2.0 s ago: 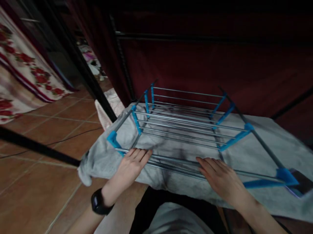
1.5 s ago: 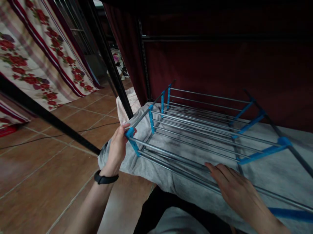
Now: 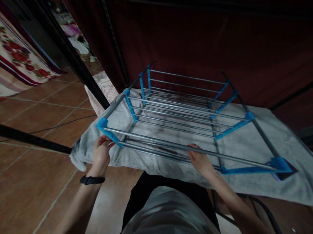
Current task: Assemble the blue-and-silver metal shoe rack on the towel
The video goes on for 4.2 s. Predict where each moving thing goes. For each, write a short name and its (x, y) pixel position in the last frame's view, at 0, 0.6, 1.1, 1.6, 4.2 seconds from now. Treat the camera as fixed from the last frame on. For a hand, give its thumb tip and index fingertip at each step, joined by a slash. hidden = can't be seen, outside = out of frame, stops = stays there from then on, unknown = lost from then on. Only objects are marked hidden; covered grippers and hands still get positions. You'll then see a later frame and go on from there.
blue-and-silver metal shoe rack: (179, 122) (173, 118) (172, 118) (176, 118) (178, 116)
left hand: (111, 139)/(108, 138) (170, 163)/(177, 157) (175, 157)/(184, 157) (184, 158)/(187, 154) unknown
right hand: (189, 154)/(183, 150) (194, 159)/(190, 154) (224, 177)/(221, 173) (224, 172)/(222, 169) (224, 174)/(222, 170)

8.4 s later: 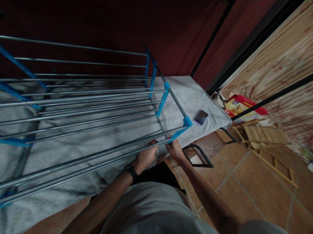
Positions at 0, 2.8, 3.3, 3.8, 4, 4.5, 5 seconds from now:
blue-and-silver metal shoe rack: (102, 112) (101, 116) (101, 116) (99, 117) (99, 117) (96, 118) (96, 121)
silver metal rod: hidden hidden hidden hidden (99, 161) (101, 161) (112, 177)
right hand: (167, 145)/(167, 140) (167, 145)/(166, 140) (167, 145)/(166, 139) (167, 146)/(166, 139) (167, 146)/(165, 138) (167, 145)/(165, 139) (172, 141)/(173, 134)

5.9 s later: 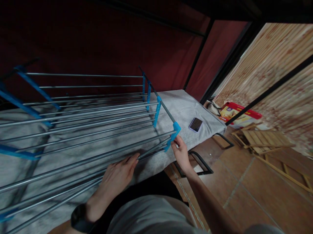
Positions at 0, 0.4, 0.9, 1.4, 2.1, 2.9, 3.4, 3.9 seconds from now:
blue-and-silver metal shoe rack: (103, 130) (104, 129) (103, 129) (101, 132) (104, 136) (84, 140) (89, 140) (87, 141)
silver metal rod: (108, 175) (108, 175) (105, 170) (101, 171) (106, 169) (82, 181) (75, 183) (78, 183)
left hand: (135, 163)/(139, 154) (134, 163)/(139, 155) (134, 158)/(140, 152) (135, 156)/(140, 152) (135, 163)/(136, 159) outside outside outside
right hand: (172, 143)/(170, 137) (172, 143)/(170, 139) (173, 145)/(170, 140) (173, 145)/(171, 138) (148, 157)/(139, 150) (152, 157)/(141, 152) (79, 197)/(59, 189) outside

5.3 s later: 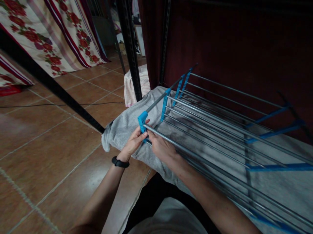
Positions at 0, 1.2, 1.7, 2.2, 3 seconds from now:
blue-and-silver metal shoe rack: (205, 136) (207, 135) (211, 132) (220, 134) (216, 133)
silver metal rod: (186, 161) (188, 162) (191, 160) (202, 161) (198, 159)
right hand: (152, 138)/(146, 127) (152, 140)/(149, 129) (208, 175)/(204, 167) (271, 222)/(266, 209) (306, 229)/(305, 224)

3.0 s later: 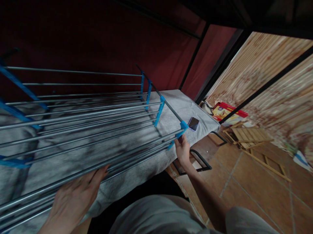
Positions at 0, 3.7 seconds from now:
blue-and-silver metal shoe rack: (100, 131) (98, 139)
silver metal rod: (100, 170) (96, 180)
left hand: (96, 180)/(108, 168) outside

